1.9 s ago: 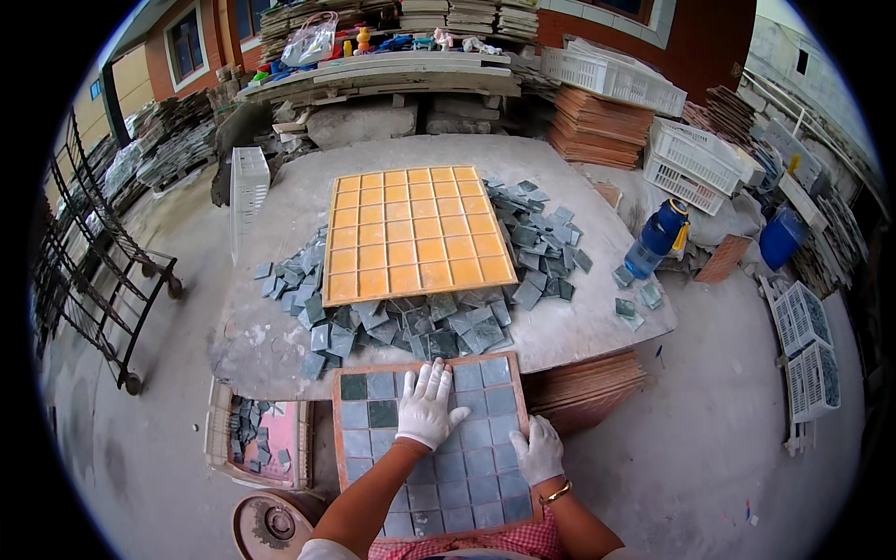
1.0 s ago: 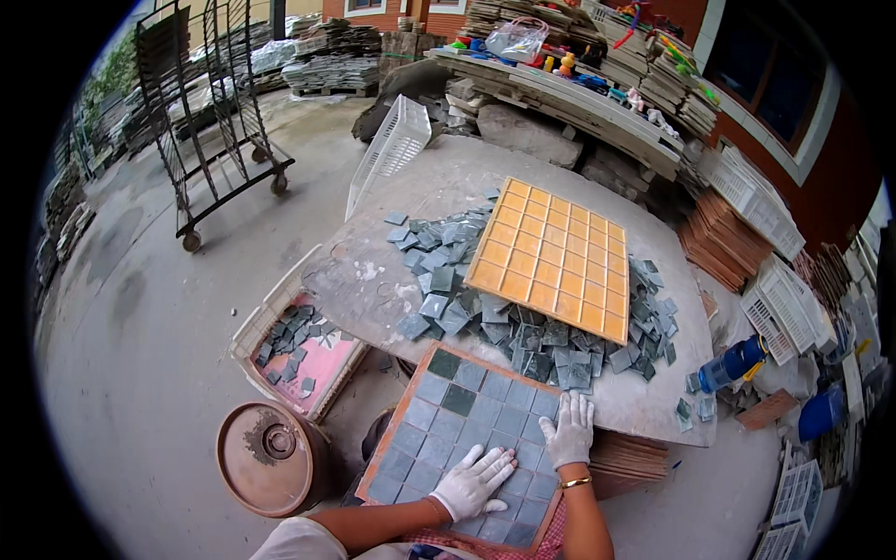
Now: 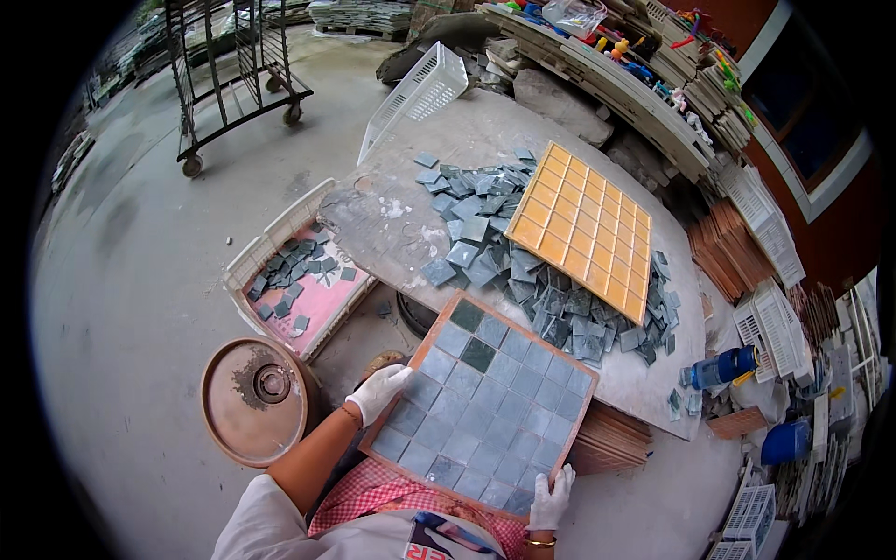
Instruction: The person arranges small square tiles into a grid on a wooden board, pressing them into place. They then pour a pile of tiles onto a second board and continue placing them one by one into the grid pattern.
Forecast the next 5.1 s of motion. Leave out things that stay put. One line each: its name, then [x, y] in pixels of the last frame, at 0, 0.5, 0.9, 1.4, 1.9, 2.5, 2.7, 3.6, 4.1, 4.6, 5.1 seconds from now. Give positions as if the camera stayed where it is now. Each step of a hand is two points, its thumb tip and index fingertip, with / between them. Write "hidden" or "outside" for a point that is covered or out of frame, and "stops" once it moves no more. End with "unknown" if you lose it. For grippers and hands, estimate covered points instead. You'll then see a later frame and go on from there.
brown board covered with gray tiles: [483, 409] [453, 403] [279, 402] [258, 413] [251, 403] [262, 386] stops
yellow grid tray: [585, 230] [585, 230] [585, 230] [585, 230] [585, 230] [572, 260] [521, 367] [487, 408] stops
bunch of gray-green square tiles: hidden hidden hidden hidden hidden hidden [627, 275] [627, 275] [568, 240] [562, 235] [565, 253]
left hand: [410, 374]/[409, 374] [355, 375]/[364, 383] [210, 434]/[227, 430] [210, 461]/[223, 452] [201, 443]/[207, 445] [254, 366]/[255, 357] [384, 375]/[400, 373] [404, 393]/[401, 374] [525, 254]/[527, 198] [547, 233]/[538, 193] [542, 259]/[544, 227]
right hand: [537, 479]/[559, 468] [543, 465]/[547, 446] [347, 404]/[360, 379] [303, 393]/[309, 383] [429, 364]/[417, 356] [588, 336]/[588, 326] [544, 467]/[536, 453] [599, 474]/[582, 465] [560, 272]/[582, 218] [569, 244]/[570, 200] [564, 271]/[564, 240]

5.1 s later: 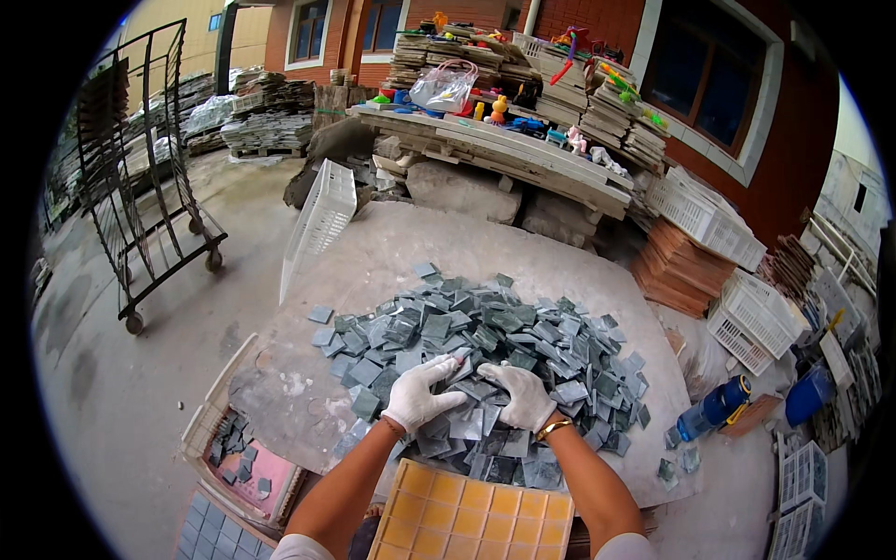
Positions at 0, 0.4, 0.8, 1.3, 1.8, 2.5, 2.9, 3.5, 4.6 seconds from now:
bunch of gray-green square tiles: [472, 406] [486, 467] [486, 508] [473, 509] [474, 545] [471, 554] [465, 550] stops
gray square tile: hidden hidden hidden hidden hidden [401, 479] [399, 473] [330, 505] hidden
left hand: [462, 398]/[457, 359] [484, 463]/[486, 422] [474, 512]/[476, 482] [459, 493]/[454, 467] outside/[450, 545] outside/[457, 534] [402, 488]/[392, 461] [306, 502]/[347, 503] outside/[416, 556]
right hand: [493, 400]/[482, 369] [503, 458]/[506, 424] [484, 526]/[495, 492] [468, 487]/[479, 462] outside outside outside outside [506, 551]/[506, 536]

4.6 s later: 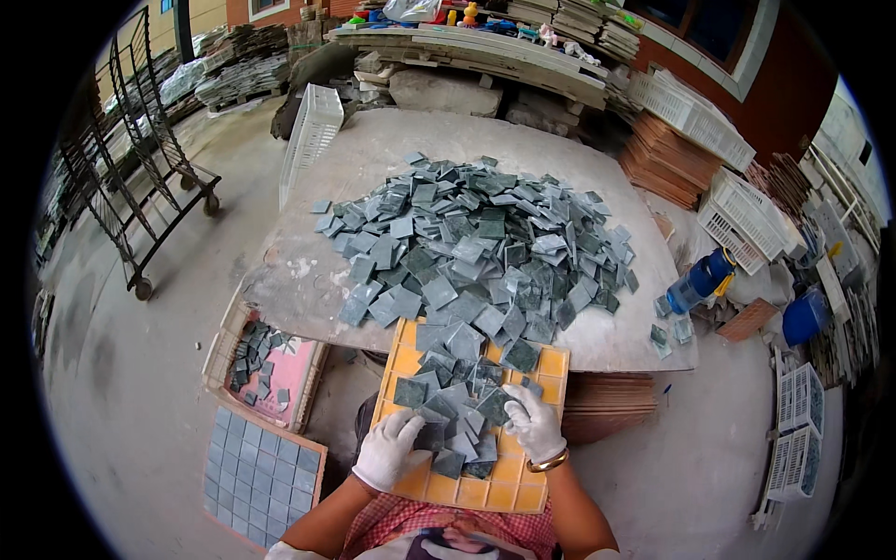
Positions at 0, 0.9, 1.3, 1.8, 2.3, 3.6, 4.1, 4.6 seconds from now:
dark green square tile: [428, 434] [385, 457] [373, 472] [381, 476] [374, 471] stops
dark green square tile: [496, 406] [532, 491] [528, 499] [524, 498] hidden hidden hidden [536, 493]
dark green square tile: hidden [446, 464] [446, 464] [446, 464] [448, 465] [412, 482] stops
dark green square tile: hidden [459, 449] [459, 449] [459, 449] [462, 445] [500, 497] stops
dark green square tile: hidden hidden hidden hidden hidden [482, 450] [482, 444] [472, 494]
left hand: [423, 455]/[419, 422] [384, 475]/[380, 443] [370, 493]/[369, 462] [374, 494]/[381, 468] [436, 483]/[441, 451] [400, 497]/[406, 473] [416, 503]/[421, 473] [455, 444]/[470, 424]
right hand: [505, 409]/[503, 393] [530, 509]/[536, 478] [525, 515]/[531, 487] [512, 508]/[520, 482] [466, 460]/[482, 435] [495, 515]/[504, 485] [486, 457]/[490, 433] [482, 494]/[480, 478]

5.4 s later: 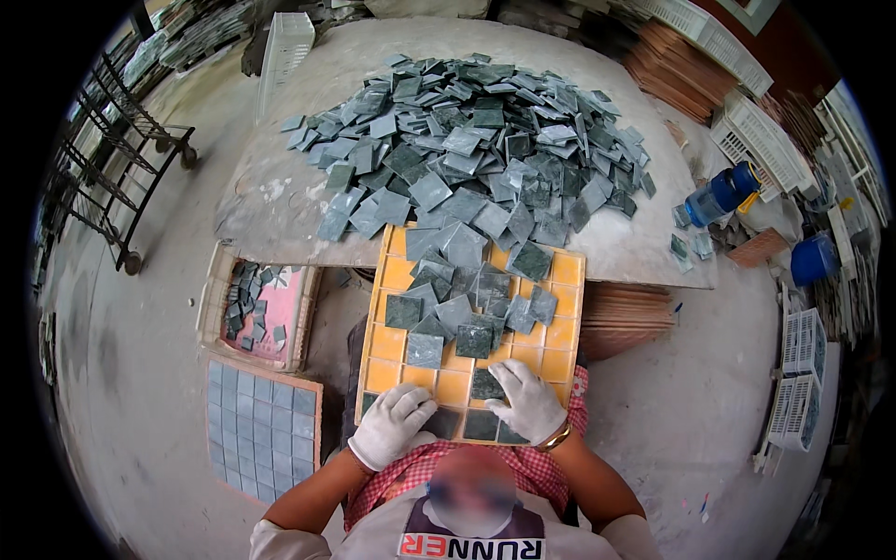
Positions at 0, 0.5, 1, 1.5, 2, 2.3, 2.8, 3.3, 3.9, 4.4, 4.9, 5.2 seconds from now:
dark green square tile: [475, 342] [475, 342] [474, 340] [524, 398] stops
dark green square tile: [424, 350] [424, 350] [427, 351] [425, 362] [423, 387] [427, 387] [451, 388] stops
dark green square tile: hidden hidden hidden [431, 337] [431, 337] [431, 337] [431, 337] [435, 340] [405, 386] [412, 384] stops
dark green square tile: hidden hidden hidden [485, 333] [485, 333] [485, 333] [485, 333] [517, 344] [556, 397] stops
left hand: [432, 438]/[435, 405] [442, 441]/[442, 410] [422, 371]/[425, 333] [422, 375]/[424, 355] [414, 411]/[417, 379] [419, 409]/[420, 371] [440, 408]/[448, 377] [441, 375]/[438, 335] [401, 406]/[413, 369] [405, 410]/[413, 373] [417, 404]/[425, 374] [401, 338]/[406, 293]
right hand: [489, 406]/[493, 369] [488, 418]/[492, 385] [483, 363]/[487, 326] [528, 416]/[534, 381] [517, 418]/[522, 390] [507, 454]/[509, 409] [501, 389]/[513, 350] [528, 350]/[528, 335] [564, 389]/[561, 380] [542, 415]/[554, 388] [537, 366]/[551, 332] [553, 325]/[555, 294]

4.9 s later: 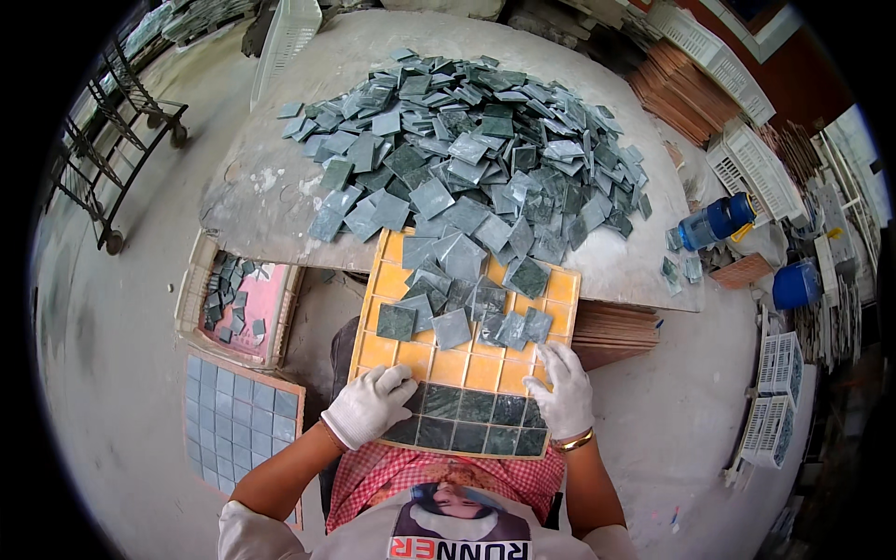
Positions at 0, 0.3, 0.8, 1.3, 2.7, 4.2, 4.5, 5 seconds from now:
dark green square tile: [396, 322] [402, 323] [359, 379] [361, 390] hidden [371, 387] stops
dark green square tile: [538, 326] [548, 329] [552, 376] [543, 382] hidden [548, 382] stops
dark green square tile: hidden [516, 332] [516, 332] [516, 332] [519, 371] [513, 380] stops
dark green square tile: [451, 329] [451, 329] [451, 329] [451, 329] [451, 357] [484, 375] stops
dark green square tile: hidden hidden hidden hidden [491, 330] [518, 327] [461, 360] [453, 368]
left hand: [404, 412]/[414, 383] [391, 345]/[399, 300] [350, 399]/[353, 358] [349, 410]/[355, 373] [440, 377]/[444, 338] [468, 381]/[477, 362] [396, 360]/[398, 346] [437, 397]/[445, 367]
right hand: [526, 380]/[543, 348] [544, 340]/[548, 309] [554, 381]/[555, 357] [543, 387]/[544, 367] [525, 369]/[525, 350] [525, 330]/[524, 316] [465, 354]/[462, 338] [503, 360]/[505, 336]

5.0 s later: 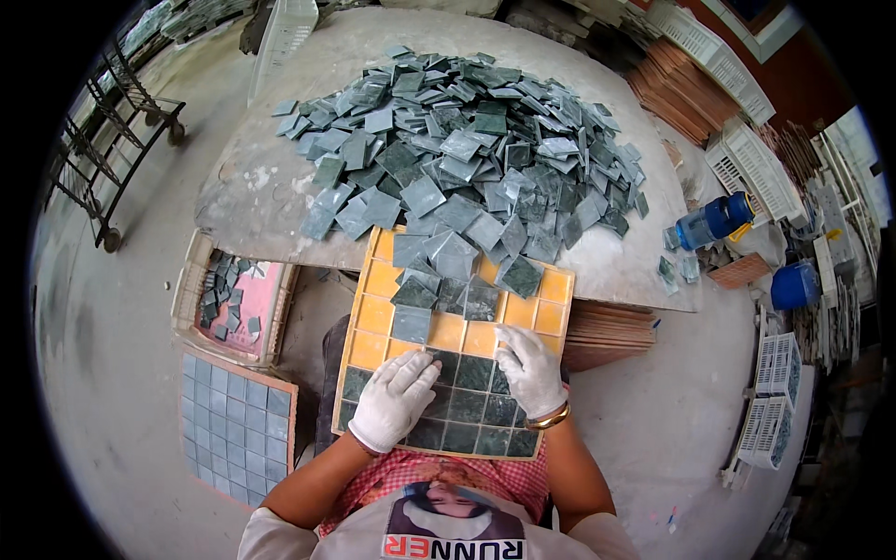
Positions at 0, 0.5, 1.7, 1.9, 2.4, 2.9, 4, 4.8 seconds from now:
dark green square tile: [410, 323] [410, 323] [414, 329] [409, 356] [405, 355] hidden hidden [361, 354]
dark green square tile: [413, 293] [413, 293] [413, 293] [413, 293] [409, 311] [396, 325] hidden hidden
left hand: [427, 396]/[435, 366] [489, 432]/[494, 380] [411, 347]/[418, 314] [407, 379]/[413, 352] [410, 382]/[415, 350] [345, 363]/[341, 350] [382, 344]/[377, 311] [369, 360]/[363, 341]
right hand: [494, 359]/[496, 335] [549, 374]/[571, 350] [463, 340]/[471, 313] [431, 315]/[439, 291] [419, 320]/[436, 293] [397, 342]/[415, 297] [439, 302]/[448, 270] [453, 293]/[468, 266]

